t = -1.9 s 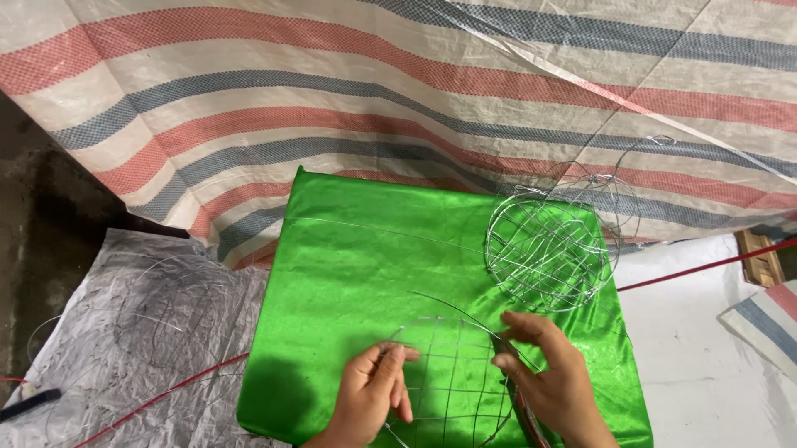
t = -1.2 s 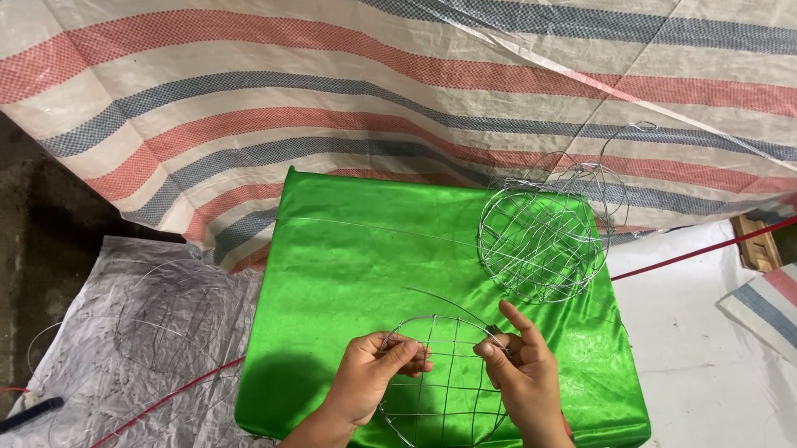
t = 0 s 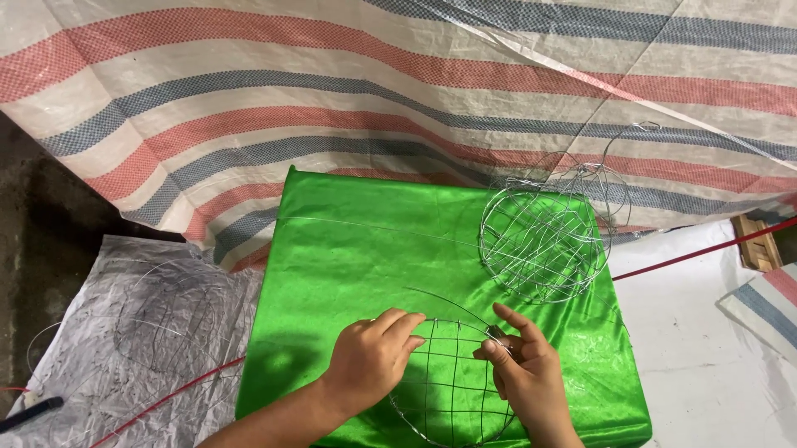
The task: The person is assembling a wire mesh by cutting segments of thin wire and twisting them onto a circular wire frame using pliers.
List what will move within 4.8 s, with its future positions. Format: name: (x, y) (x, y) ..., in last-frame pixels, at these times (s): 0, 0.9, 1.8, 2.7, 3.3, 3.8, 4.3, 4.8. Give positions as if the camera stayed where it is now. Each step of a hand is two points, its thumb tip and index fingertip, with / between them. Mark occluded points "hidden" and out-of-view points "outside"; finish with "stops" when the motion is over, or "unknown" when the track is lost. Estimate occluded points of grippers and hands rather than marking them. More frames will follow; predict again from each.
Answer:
round wire mesh frame: (451, 385) (445, 386) (456, 382) (453, 368) (455, 373) (454, 374) (450, 372) (456, 371)
left hand: (415, 339)/(417, 316) (416, 336)/(420, 322) (403, 325)/(401, 338) (390, 316)/(396, 323) (389, 348)/(386, 350) (386, 356)/(395, 340) (384, 341)/(393, 347) (381, 339)/(396, 345)
right hand: (487, 345)/(497, 307) (484, 350)/(487, 324) (504, 336)/(500, 339) (538, 337)/(504, 310) (528, 338)/(514, 339) (525, 335)/(522, 334) (517, 334)/(516, 333) (514, 343)/(520, 320)

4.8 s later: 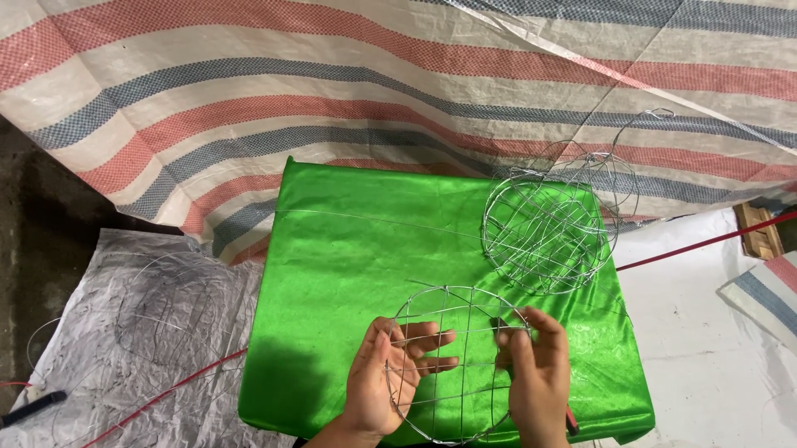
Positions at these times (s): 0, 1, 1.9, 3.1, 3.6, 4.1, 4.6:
round wire mesh frame: (458, 365) (457, 356) (437, 336) (423, 322) (444, 347) (452, 341) (460, 351)
left hand: (383, 333)/(398, 339) (385, 321)/(396, 325) (358, 316)/(376, 318) (339, 305)/(357, 305) (370, 329)/(386, 330) (393, 313)/(399, 308) (425, 327)/(424, 326)
right hand: (515, 336)/(521, 313) (462, 393)/(465, 327) (455, 359)/(478, 300) (432, 386)/(457, 339) (513, 304)/(508, 293) (518, 302)/(514, 297) (526, 315)/(524, 313)

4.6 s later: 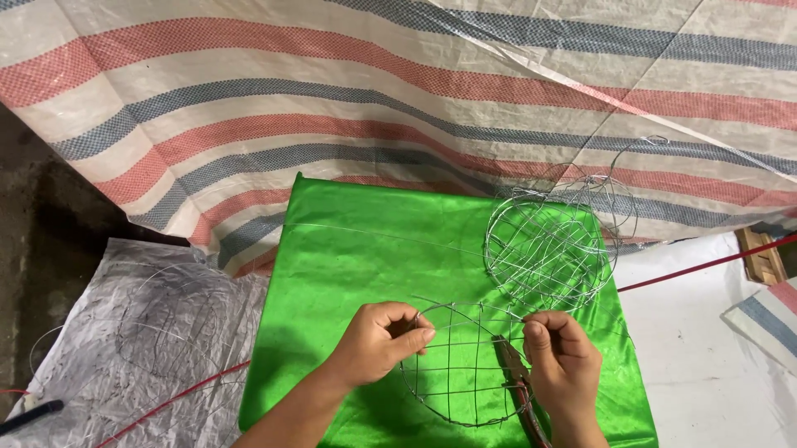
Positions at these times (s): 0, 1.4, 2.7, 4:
round wire mesh frame: (464, 363) (465, 366) (450, 365) (449, 356)
left hand: (430, 338)/(428, 338) (417, 335)/(423, 329) (455, 313)/(459, 308) (464, 320)/(461, 315)
right hand: (530, 328)/(528, 326) (526, 321)/(523, 313) (492, 323)/(488, 327) (488, 323)/(485, 321)

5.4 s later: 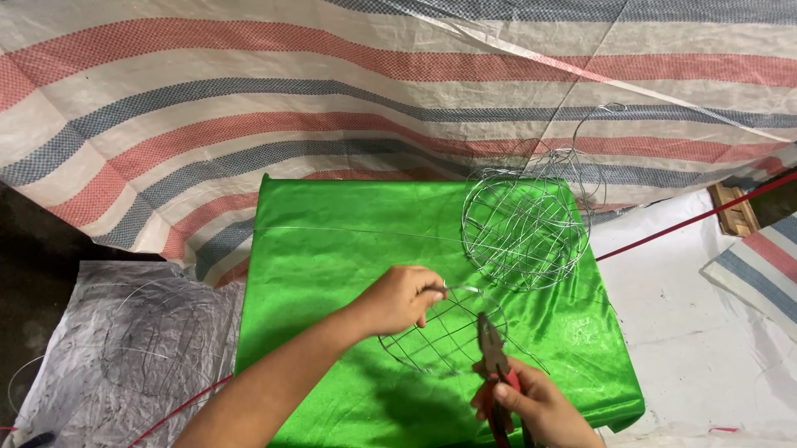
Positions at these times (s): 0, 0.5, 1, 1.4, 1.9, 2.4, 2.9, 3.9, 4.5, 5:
round wire mesh frame: (442, 331) (454, 317) (469, 314) (494, 304) (494, 311) (487, 318) (471, 313) (455, 314) (447, 322) (453, 326)
red-handled pliers: (497, 371) (531, 350) (541, 346) (558, 346) (555, 350) (549, 357) (526, 360) (513, 360) (509, 357) (517, 361)
left hand: (439, 298)/(439, 303) (435, 274)/(439, 278) (442, 290)/(449, 272) (419, 316)/(432, 304) (417, 318)/(420, 324) (424, 338)/(416, 334) (437, 284)/(422, 244) (412, 277)/(407, 258) (408, 294)/(406, 299) (392, 322)/(420, 297)
right hand: (497, 386)/(476, 370) (530, 353)/(509, 332) (540, 349)/(521, 342) (563, 351)/(546, 338) (562, 358)/(546, 344) (552, 363)/(535, 348) (528, 367)/(515, 355) (512, 365)/(501, 353) (517, 364)/(502, 353) (526, 368)/(509, 358)

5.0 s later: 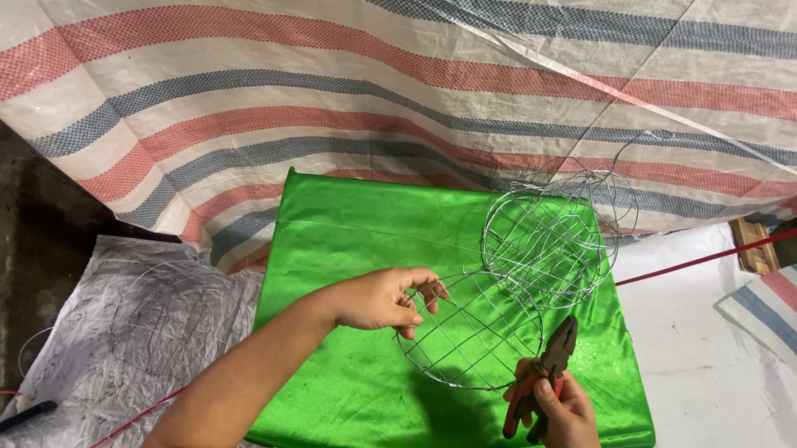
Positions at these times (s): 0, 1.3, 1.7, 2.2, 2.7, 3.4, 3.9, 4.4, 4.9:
round wire mesh frame: (471, 330) (463, 333) (443, 344) (440, 343) (428, 352) (454, 307) (425, 312) (449, 334) (454, 366)
red-handled pliers: (545, 373) (536, 373) (524, 379) (524, 380) (511, 385) (518, 392) (540, 376) (517, 403) (517, 403)
left hand: (413, 320)/(442, 298) (400, 330)/(430, 310) (441, 304)/(434, 316) (436, 316)/(440, 308) (426, 331)/(422, 330) (426, 316)/(442, 304) (405, 298)/(410, 291) (434, 319)/(439, 314) (460, 347)/(466, 344)
right hand: (541, 379)/(523, 368) (530, 377)/(513, 367) (515, 383)/(501, 373) (513, 384)/(498, 375) (500, 392)/(485, 384) (490, 416)/(473, 367) (529, 397)/(523, 354) (523, 388)/(523, 374) (495, 327)/(495, 321)

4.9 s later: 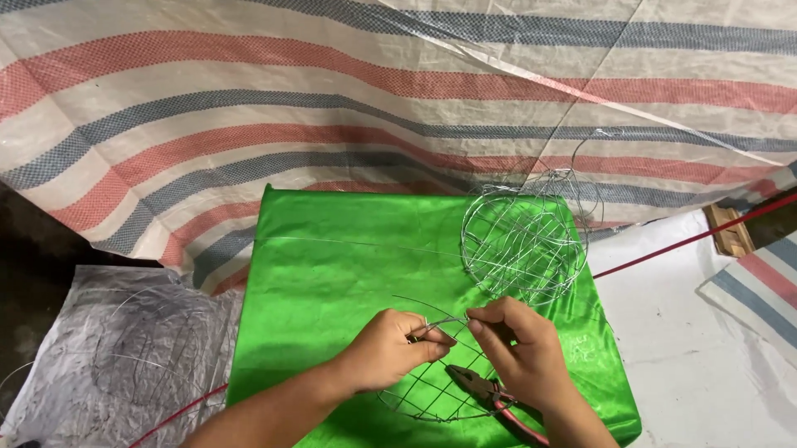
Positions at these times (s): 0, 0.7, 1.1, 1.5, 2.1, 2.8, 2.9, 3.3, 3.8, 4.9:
round wire mesh frame: (436, 371) (434, 374) (429, 371) (418, 378) (422, 378) (434, 356) (437, 353) (434, 338) (429, 336) (401, 303)
left hand: (441, 352)/(448, 348) (435, 348)/(442, 340) (430, 344)/(437, 331) (424, 335)/(428, 343) (435, 334)/(421, 354) (422, 308)/(432, 314) (421, 306)/(433, 311) (400, 290)/(416, 296) (401, 292)/(415, 297) (378, 271)/(382, 294)
right hand: (473, 329)/(472, 323) (471, 327)/(470, 316) (467, 325)/(469, 311) (459, 407)/(428, 330) (464, 383)/(445, 344) (489, 319)/(477, 290) (470, 308)/(460, 282) (483, 321)/(462, 316) (475, 318)/(472, 324) (499, 400)/(504, 385)

